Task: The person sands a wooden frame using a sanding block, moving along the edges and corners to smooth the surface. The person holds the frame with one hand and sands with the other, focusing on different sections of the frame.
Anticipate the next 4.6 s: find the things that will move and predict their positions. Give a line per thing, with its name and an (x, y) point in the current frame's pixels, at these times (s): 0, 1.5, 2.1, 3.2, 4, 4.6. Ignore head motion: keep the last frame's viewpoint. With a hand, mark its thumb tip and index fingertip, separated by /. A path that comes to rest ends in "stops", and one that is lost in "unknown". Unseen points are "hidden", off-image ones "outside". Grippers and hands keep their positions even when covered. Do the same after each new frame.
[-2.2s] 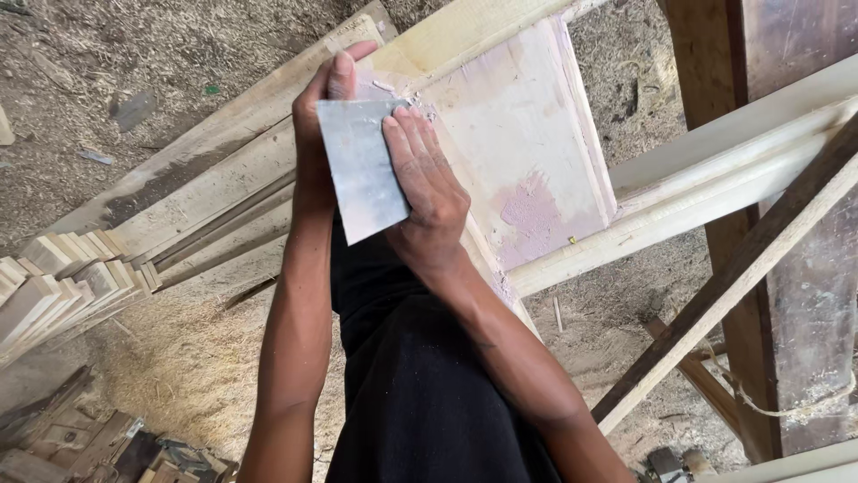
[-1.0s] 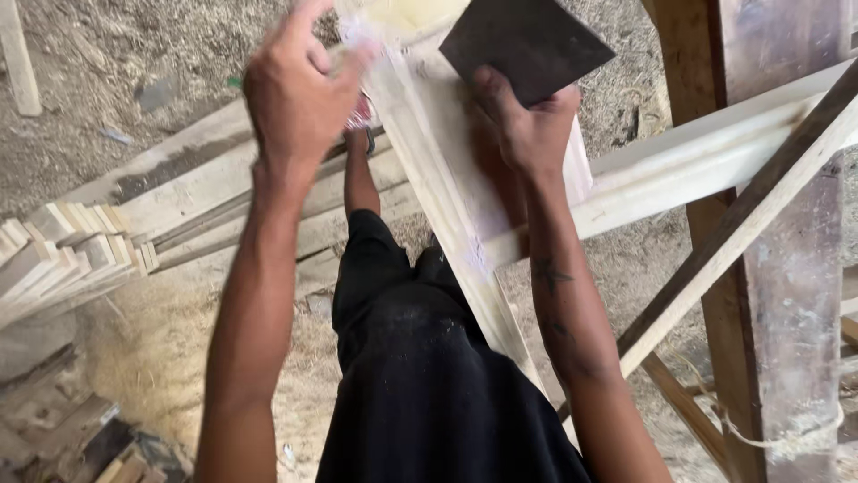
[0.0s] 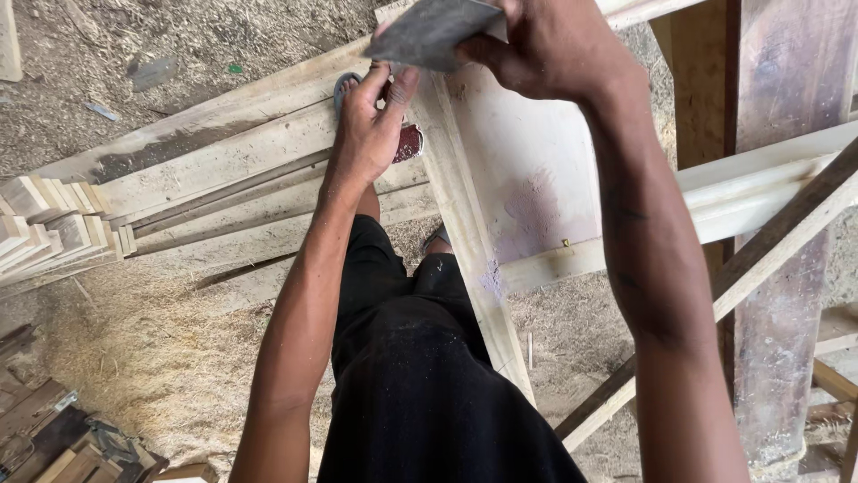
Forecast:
gray metal scraper plate: hidden (412, 136) (393, 117) (393, 102) (564, 2) (636, 104)
red sandpaper piece: (408, 144) (359, 147) (350, 95) (371, 82) (295, 142) (431, 115)
left hand: (412, 72)/(394, 39) (388, 99)/(395, 110) (389, 62)/(386, 66) (402, 52)/(398, 53) (307, 82)/(321, 93) (427, 40)/(418, 50)

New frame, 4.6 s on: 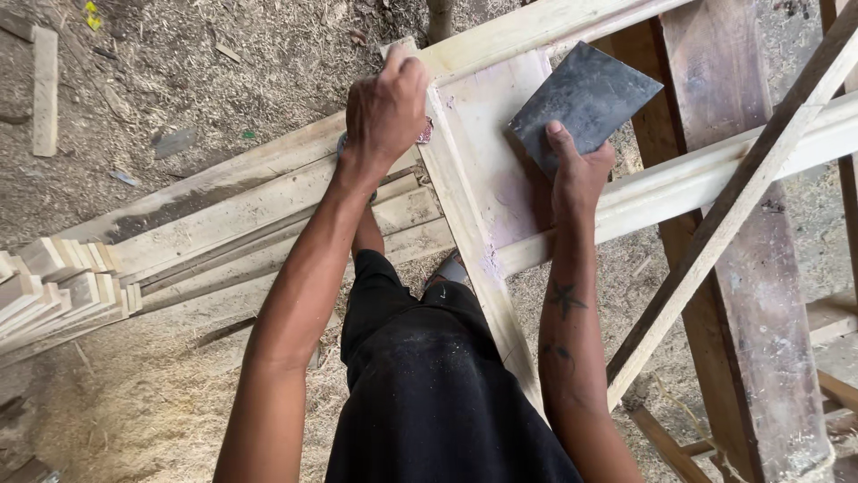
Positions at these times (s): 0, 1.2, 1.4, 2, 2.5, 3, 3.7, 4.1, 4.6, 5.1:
gray metal scraper plate: (583, 107) (531, 145) (516, 127) (503, 105) (505, 104) (498, 112) (496, 110) (503, 144) (502, 144) (452, 90)
red sandpaper piece: (424, 131) (420, 206) (426, 203) (432, 204) (432, 205) (430, 208) (429, 204) (420, 201) (418, 197) (410, 199)
left hand: (417, 73)/(410, 82) (434, 158)/(413, 145) (439, 158)/(428, 150) (446, 161)/(434, 190) (446, 161)/(423, 194) (444, 161)/(423, 192) (445, 160)/(432, 186) (435, 150)/(426, 179) (432, 146)/(426, 168) (422, 147)/(422, 160)
right hand: (556, 125)/(564, 118) (525, 163)/(538, 140) (514, 132)/(533, 126) (506, 112)/(530, 108) (505, 112)/(529, 101) (504, 113)/(521, 101) (495, 113)/(513, 104) (501, 150)/(516, 139) (496, 152)/(524, 139) (460, 104)/(481, 84)

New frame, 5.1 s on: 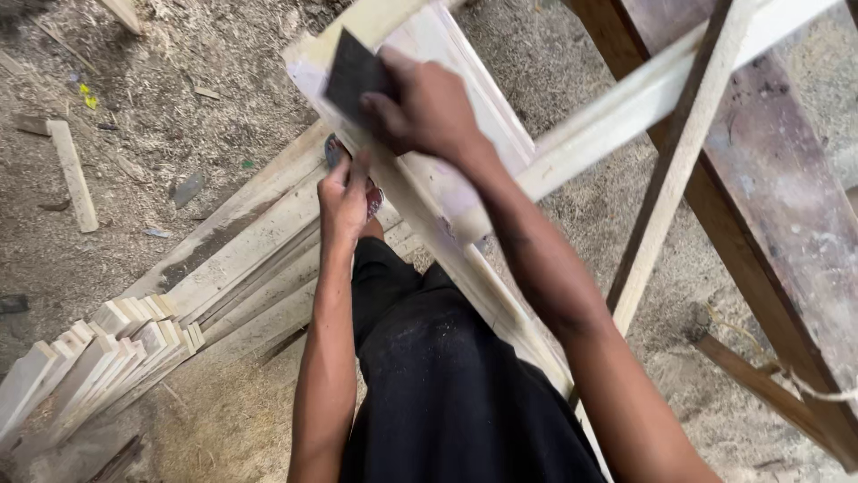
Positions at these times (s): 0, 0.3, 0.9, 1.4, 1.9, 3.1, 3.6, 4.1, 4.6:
gray metal scraper plate: (365, 89) (539, 122) (618, 257) (573, 249) (580, 162) (567, 139) (562, 139) stops
red sandpaper piece: (373, 201) (363, 205) (397, 182) (417, 174) (445, 174) (522, 170) (524, 167) (526, 161) (525, 155)
left hand: (364, 150)/(375, 160) (353, 154)/(346, 145) (413, 131)/(385, 113) (439, 140)/(418, 113) (451, 133)/(432, 99) (530, 130)/(529, 146) (531, 125)/(529, 140) (534, 121)/(531, 135) (534, 116)/(531, 131)
right hand: (376, 99)/(392, 72) (531, 110)/(545, 90) (626, 251)/(653, 235) (589, 228)/(597, 227) (591, 137)/(599, 140) (578, 112)/(587, 118) (574, 113)/(579, 120) (571, 118)/(574, 127) (569, 120)/(577, 127)

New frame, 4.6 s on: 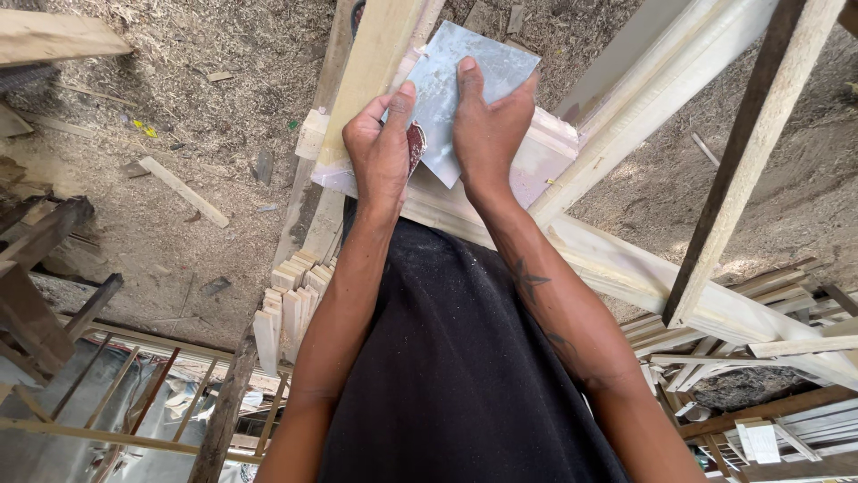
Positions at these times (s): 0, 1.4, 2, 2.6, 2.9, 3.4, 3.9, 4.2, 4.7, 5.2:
gray metal scraper plate: (464, 98) (584, 229) (530, 154) (536, 137) (541, 146) (547, 145) (513, 125) (497, 121) (541, 135) (538, 115)
red sandpaper piece: (414, 145) (437, 180) (399, 126) (399, 119) (399, 123) (392, 121) (396, 124) (398, 125) (398, 120) (398, 116)
left hand: (407, 87)/(420, 98) (469, 116)/(451, 126) (431, 82)/(397, 27) (435, 77)/(405, 13) (436, 81)/(406, 19) (435, 80)/(402, 18) (434, 84)/(404, 23) (434, 80)/(405, 21) (434, 79)/(408, 22) (435, 73)/(407, 18)
right hand: (469, 60)/(495, 55) (613, 214)/(618, 199) (544, 126)/(575, 106) (550, 120)/(579, 93) (546, 117)/(579, 96) (548, 116)/(577, 98) (528, 102)/(550, 93) (512, 91)/(539, 77) (535, 100)/(557, 95) (531, 93)/(551, 88)

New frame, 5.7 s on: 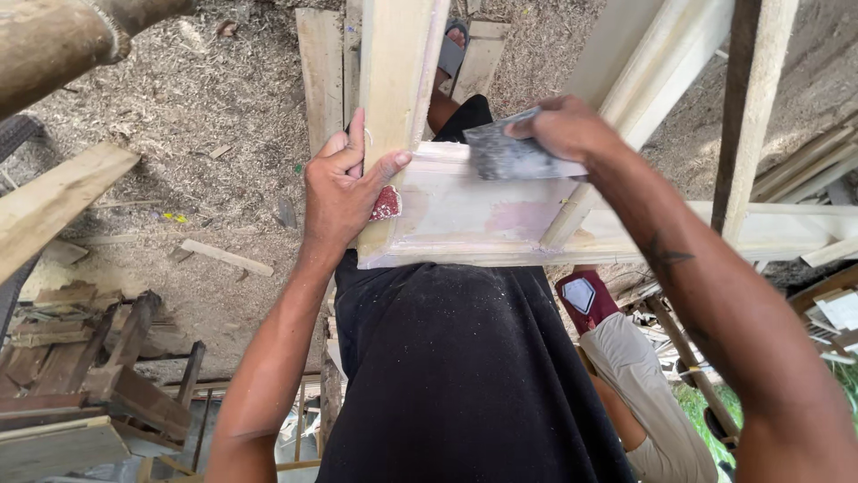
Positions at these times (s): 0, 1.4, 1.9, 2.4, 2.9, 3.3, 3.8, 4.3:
gray metal scraper plate: (520, 148) (565, 226) (528, 209) (527, 208) (533, 221) (554, 203) (547, 196) (551, 196)
red sandpaper piece: (385, 204) (467, 249) (467, 226) (480, 210) (487, 228) (498, 222) (500, 213) (500, 212)
left hand: (404, 158)/(371, 120) (489, 195)/(476, 215) (488, 187)/(487, 206) (491, 175)/(497, 191) (500, 181)/(504, 201) (520, 173)/(530, 186) stops
right hand: (501, 129)/(523, 113) (552, 237)/(527, 220) (536, 243)/(531, 197) (531, 221)/(526, 191) (542, 226)/(531, 188) (555, 220)/(542, 169) (559, 221)/(540, 168) (563, 217)/(541, 169)

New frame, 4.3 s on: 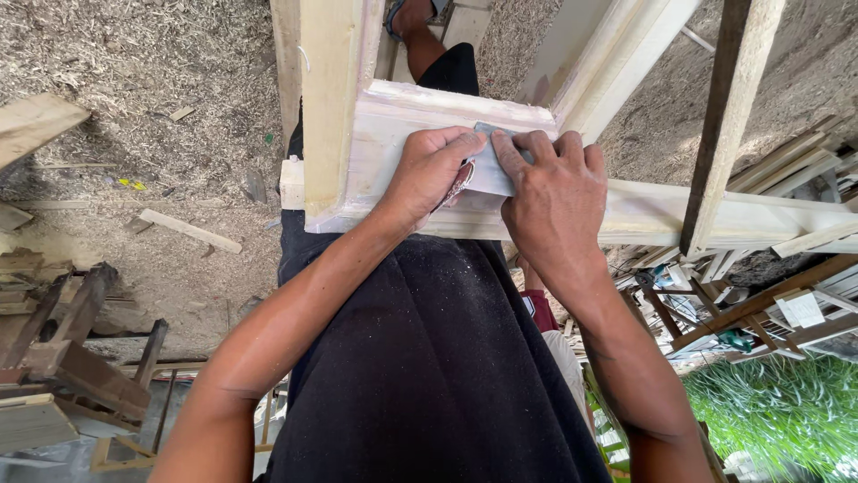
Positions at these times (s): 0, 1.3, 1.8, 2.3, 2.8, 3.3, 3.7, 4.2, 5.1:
gray metal scraper plate: (509, 164) (486, 181) (450, 177) (448, 171) (444, 158) (443, 131) (391, 126) (380, 121) (390, 132)
red sandpaper piece: (459, 181) (440, 203) (393, 209) (397, 192) (387, 179) (335, 190) (356, 194) (357, 185) (337, 177)
left hand: (480, 136)/(488, 154) (451, 153)/(464, 157) (401, 153)/(416, 145) (403, 144)/(420, 144) (393, 132)/(411, 142) (337, 121)/(351, 130) (361, 132)/(355, 127) (361, 124)/(348, 90) (333, 112)/(339, 99)
right hand: (522, 186)/(498, 134) (488, 199)/(468, 146) (443, 189)/(418, 143) (438, 180)/(419, 137) (441, 179)/(415, 126) (431, 142)/(437, 117) (385, 136)/(392, 84) (381, 137)/(374, 70) (385, 140)/(389, 107)

